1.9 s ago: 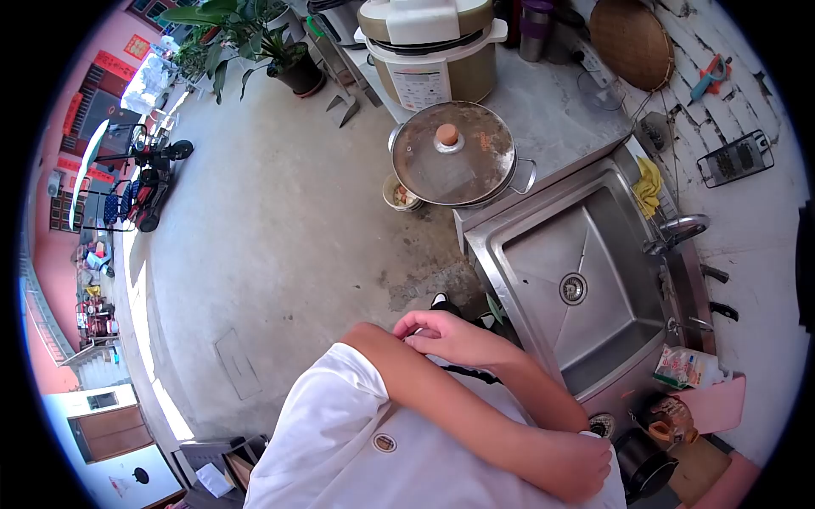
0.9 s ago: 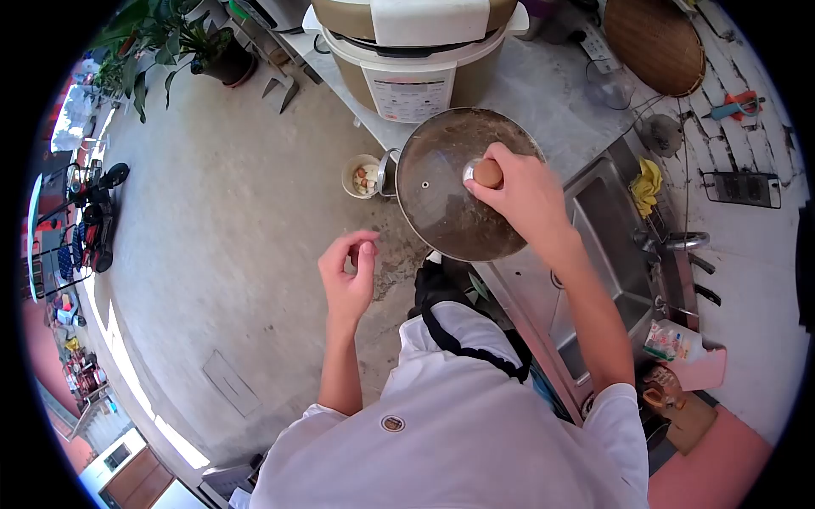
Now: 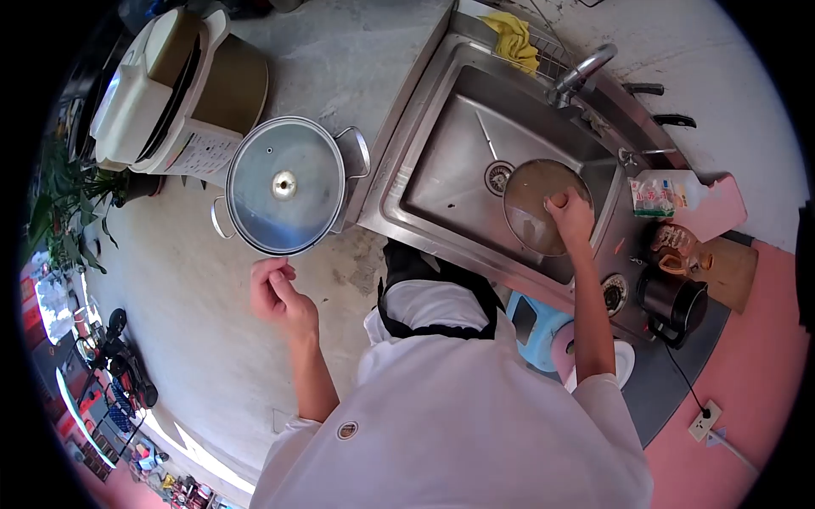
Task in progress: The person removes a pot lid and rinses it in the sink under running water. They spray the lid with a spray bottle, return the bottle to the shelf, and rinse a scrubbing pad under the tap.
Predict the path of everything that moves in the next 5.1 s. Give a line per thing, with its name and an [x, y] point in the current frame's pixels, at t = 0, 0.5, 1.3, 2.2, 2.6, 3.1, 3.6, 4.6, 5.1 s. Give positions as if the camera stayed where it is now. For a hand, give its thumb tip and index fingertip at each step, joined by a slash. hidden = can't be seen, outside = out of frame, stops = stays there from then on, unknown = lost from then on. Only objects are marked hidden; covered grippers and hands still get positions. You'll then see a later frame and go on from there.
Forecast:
brown glass pot lid with wooden knob: [545, 207] [492, 150] [487, 140] [470, 131] [468, 129] [467, 130] [475, 139] [482, 128] [467, 143]
left hand: [273, 268]/[282, 260] [449, 210]/[449, 200] [444, 197]/[429, 205] [434, 197]/[428, 201] [435, 211]/[429, 210] [432, 212]/[427, 210] stops
right hand: [547, 200]/[564, 198] [489, 152]/[496, 145] [558, 122]/[567, 107] [475, 128]/[476, 132] [473, 122]/[473, 129] [482, 130]/[491, 134] [501, 150]/[504, 146] [484, 129]/[497, 131] [466, 146]/[469, 145]

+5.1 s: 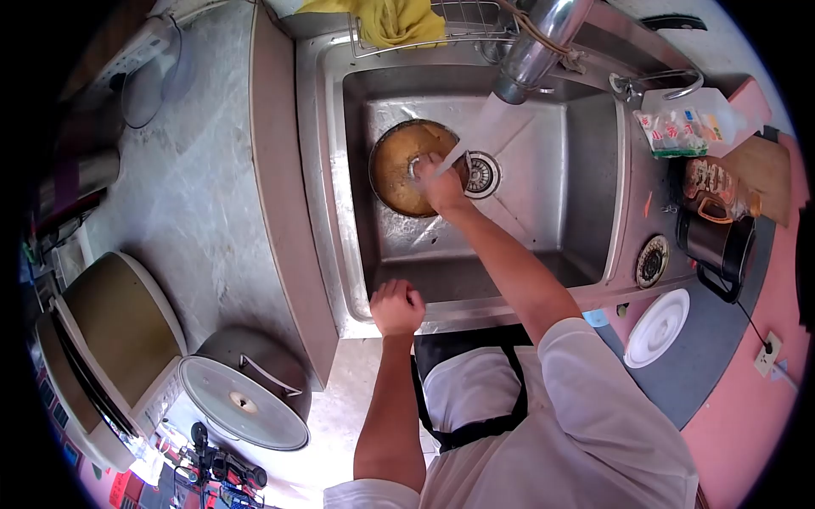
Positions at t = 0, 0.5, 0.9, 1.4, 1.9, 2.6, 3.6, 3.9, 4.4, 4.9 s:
brown glass pot lid with wooden knob: [415, 168] [421, 191] [420, 194] [417, 191] [440, 178] [454, 163] [423, 149] [427, 174] [444, 164] [417, 145]
left hand: [408, 290]/[410, 292] [407, 290]/[409, 293] [406, 292]/[408, 294] [406, 291]/[406, 293] [408, 291]/[407, 293] [407, 291]/[407, 288] [456, 177]/[441, 151] [418, 226]/[414, 202] [391, 279]/[387, 265] [383, 267]/[382, 252]
right hand: [416, 170]/[419, 166] [425, 167]/[440, 136] [524, 73]/[514, 83] [414, 195]/[426, 178] [457, 169]/[465, 167] [468, 162]/[460, 158] [443, 149]/[424, 152] [441, 175]/[421, 182] [457, 159]/[440, 162] [430, 144]/[412, 141]

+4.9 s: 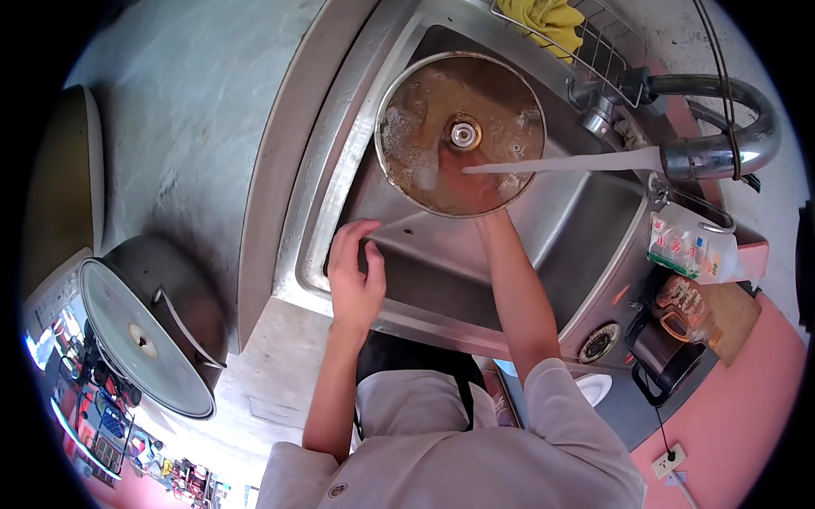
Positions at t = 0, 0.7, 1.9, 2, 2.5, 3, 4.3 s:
brown glass pot lid with wooden knob: [461, 134] [468, 164] [446, 153] [449, 148] [464, 162] [497, 210] [461, 187]
chrome faucet handle: [600, 122] [598, 121] [598, 112] [598, 110] [597, 100] [600, 115] [600, 115]
left hand: [367, 242]/[374, 224] [611, 182]/[620, 168] [608, 164]/[608, 157] [608, 169]/[613, 164] [627, 141]/[619, 140] [377, 265]/[376, 260] [370, 269]/[370, 269]
right hand: [471, 139]/[453, 127] [481, 181]/[461, 167] [456, 144]/[469, 121] [453, 146]/[461, 122] [474, 184]/[478, 161] [503, 216]/[512, 205] [508, 253]/[532, 220]

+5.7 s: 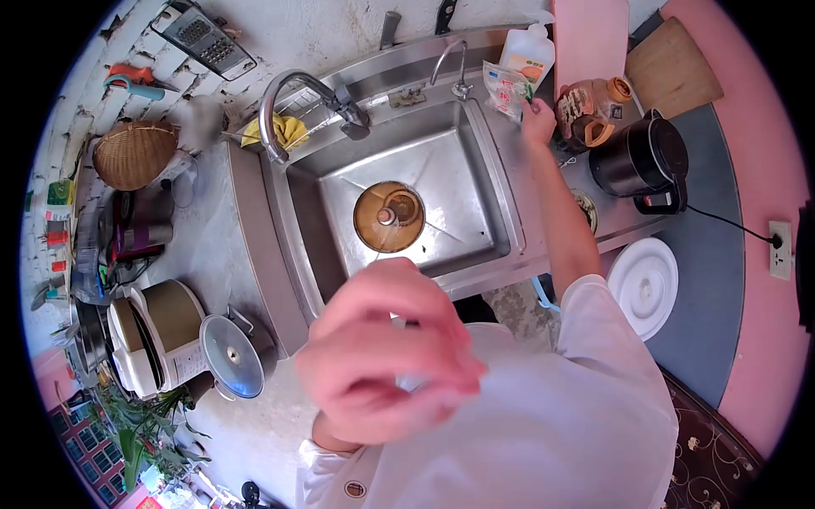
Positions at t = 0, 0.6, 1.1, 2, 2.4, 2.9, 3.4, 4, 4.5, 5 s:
white and green plastic pouch: [507, 92] [437, 216] [454, 239] [672, 292] [711, 212] [658, 118] [669, 111] stops
left hand: [495, 405]/[451, 366] outside outside [359, 264]/[340, 248] [353, 325]/[330, 316] [384, 428]/[376, 429] [386, 429]/[381, 430] [376, 363]/[373, 362] [367, 377]/[363, 375] [372, 366]/[363, 366]
right hand: [522, 100]/[531, 100] [463, 226]/[468, 227] [476, 254]/[480, 253] [657, 307]/[656, 307] [700, 223]/[697, 224] [657, 128]/[657, 130] [666, 144]/[666, 144] [488, 302]/[493, 297] [389, 312]/[393, 306] [417, 250]/[403, 236]

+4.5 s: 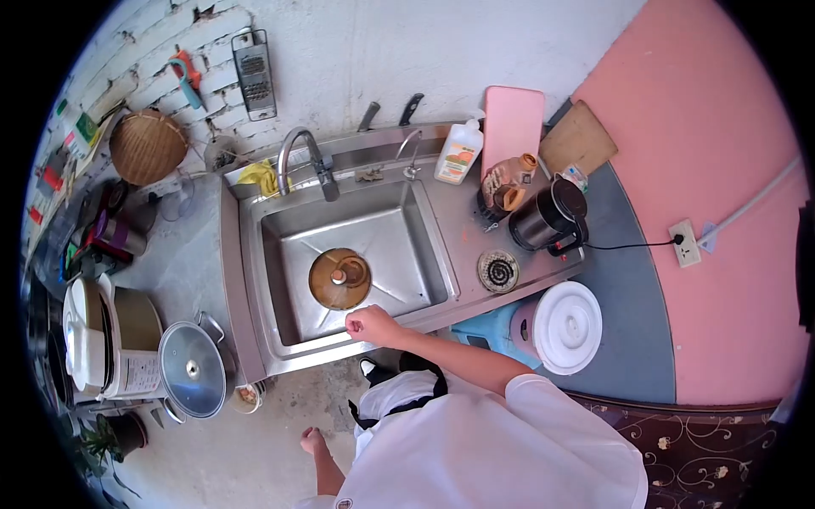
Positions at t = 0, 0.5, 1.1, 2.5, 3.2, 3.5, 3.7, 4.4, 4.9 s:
white spray bottle with green nozzle: hidden hidden [75, 127] [75, 127] [75, 127] [73, 119] [76, 115] [201, 214] [377, 273]
left hand: [316, 430]/[311, 429] [322, 417]/[311, 419] [316, 407]/[302, 414] [315, 429]/[317, 432] [71, 342]/[67, 329] [82, 129]/[61, 139] [92, 116]/[65, 139] [227, 241]/[186, 221] [350, 320]/[330, 305]
right hand: [352, 334]/[356, 329] [382, 274]/[370, 264] [663, 170]/[706, 140] [188, 245]/[186, 242] unknown

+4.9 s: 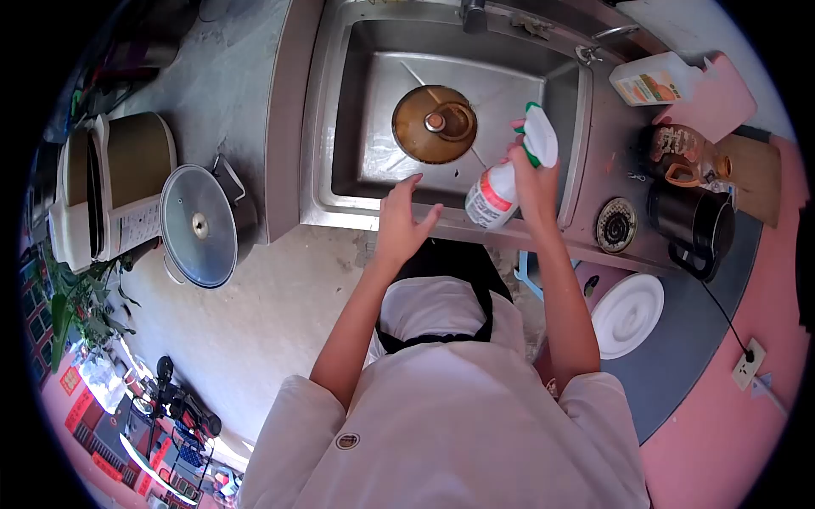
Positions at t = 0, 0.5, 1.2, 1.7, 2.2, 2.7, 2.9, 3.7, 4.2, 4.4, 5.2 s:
white spray bottle with green nozzle: [509, 176] [514, 195] [459, 183] [443, 180] [445, 163] [454, 161] [472, 165] [488, 170] [491, 166] [493, 172] [497, 182]
left hand: [437, 209]/[417, 176] [373, 182]/[370, 181] [378, 186]/[378, 187] stops
right hand: [508, 149]/[510, 130] [494, 185]/[497, 163] [451, 190]/[458, 176] [437, 188]/[441, 172] [437, 169]/[443, 154] [443, 159]/[449, 149] [462, 162]/[467, 152] [477, 168]/[483, 160] [478, 169]/[483, 157] [482, 172]/[487, 160] [485, 181]/[487, 172]

